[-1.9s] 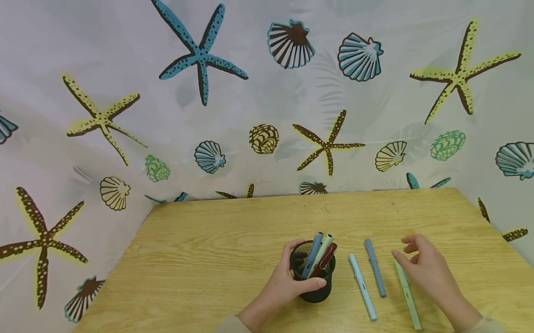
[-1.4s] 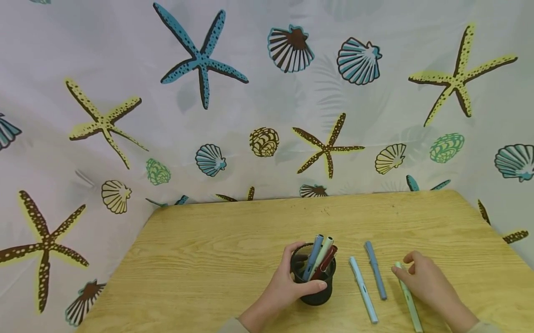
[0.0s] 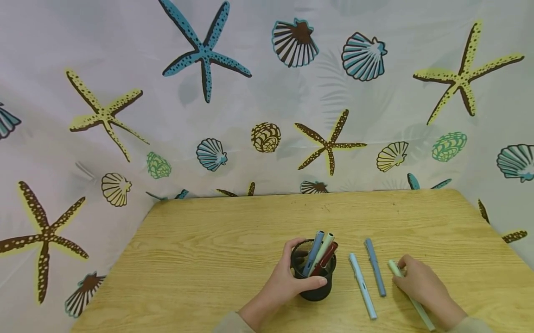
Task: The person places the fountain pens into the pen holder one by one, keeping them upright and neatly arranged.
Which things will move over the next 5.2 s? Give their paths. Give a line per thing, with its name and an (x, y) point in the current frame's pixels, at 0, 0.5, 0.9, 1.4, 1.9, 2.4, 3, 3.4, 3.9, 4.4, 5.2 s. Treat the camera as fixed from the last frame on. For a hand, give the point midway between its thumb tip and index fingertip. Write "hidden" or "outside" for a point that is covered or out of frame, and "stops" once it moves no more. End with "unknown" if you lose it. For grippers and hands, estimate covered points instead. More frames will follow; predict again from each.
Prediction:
pale green fountain pen: (411, 296) (411, 293) (407, 285) (402, 277) (400, 270) (395, 262) (382, 253) (374, 246) (364, 242) (355, 237) (336, 245)
right hand: (369, 263) (370, 259) (370, 249) (367, 243) (366, 236) (364, 232) (357, 227) (352, 223) (344, 219) (337, 215) (321, 221)

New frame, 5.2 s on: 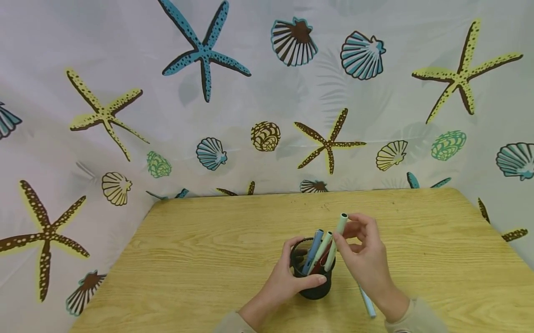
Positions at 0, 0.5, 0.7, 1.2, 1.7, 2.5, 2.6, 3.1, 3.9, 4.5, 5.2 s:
pale green fountain pen: (335, 243) (333, 251) (334, 251) (326, 265) stops
right hand: (320, 220) (317, 228) (318, 230) (314, 235) (317, 235) (331, 229) (333, 227) (338, 226) (344, 228) (345, 234) (345, 238)

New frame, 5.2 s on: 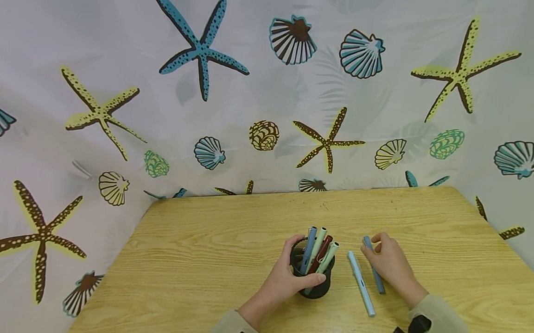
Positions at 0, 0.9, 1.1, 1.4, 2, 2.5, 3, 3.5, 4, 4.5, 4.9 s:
darker blue fountain pen: (374, 265) (374, 265) (374, 264) (375, 266) (378, 263) (375, 259) (372, 252) (369, 244) (362, 233) (354, 228) (345, 228)
right hand: (343, 237) (342, 240) (343, 241) (345, 242) (346, 237) (345, 232) (343, 225) (342, 219) (339, 212) (332, 211) (325, 211)

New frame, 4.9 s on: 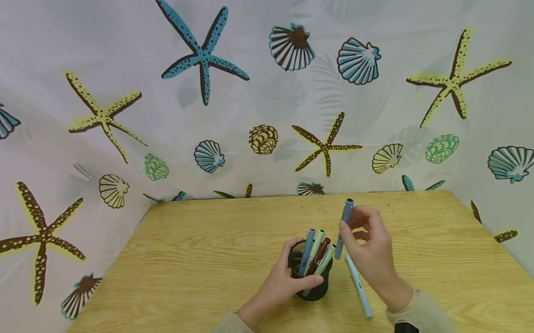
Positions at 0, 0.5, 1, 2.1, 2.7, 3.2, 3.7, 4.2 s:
darker blue fountain pen: (343, 229) (329, 240) (330, 249) (325, 265) stops
right hand: (323, 213) (311, 220) (311, 232) (316, 236) (327, 232) (332, 230) (332, 236) (332, 243)

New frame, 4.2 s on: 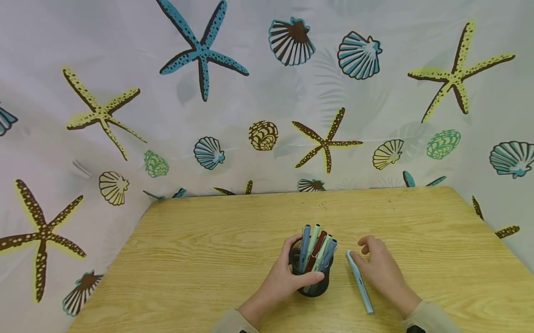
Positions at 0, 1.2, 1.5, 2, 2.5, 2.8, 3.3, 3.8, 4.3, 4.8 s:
light blue fountain pen: (360, 282) (364, 283) (365, 281) (367, 279) (367, 270) (365, 264) (362, 255) (358, 248) (354, 242) (348, 238)
right hand: (332, 239) (329, 254) (330, 255) (331, 249) (333, 240) (332, 234) (333, 227) (334, 222) (332, 219) (328, 217)

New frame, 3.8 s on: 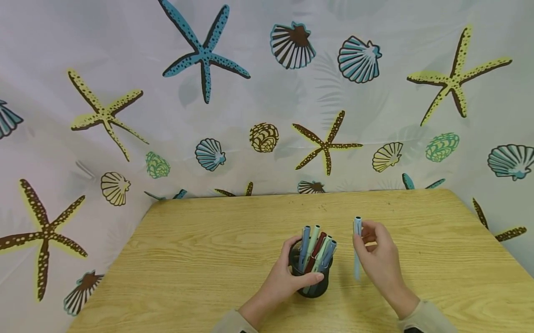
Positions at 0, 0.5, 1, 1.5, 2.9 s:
light blue fountain pen: (357, 249) (353, 243) (347, 239) (335, 238) (298, 261)
right hand: (334, 223) (332, 220) (327, 218) (317, 217) (292, 234)

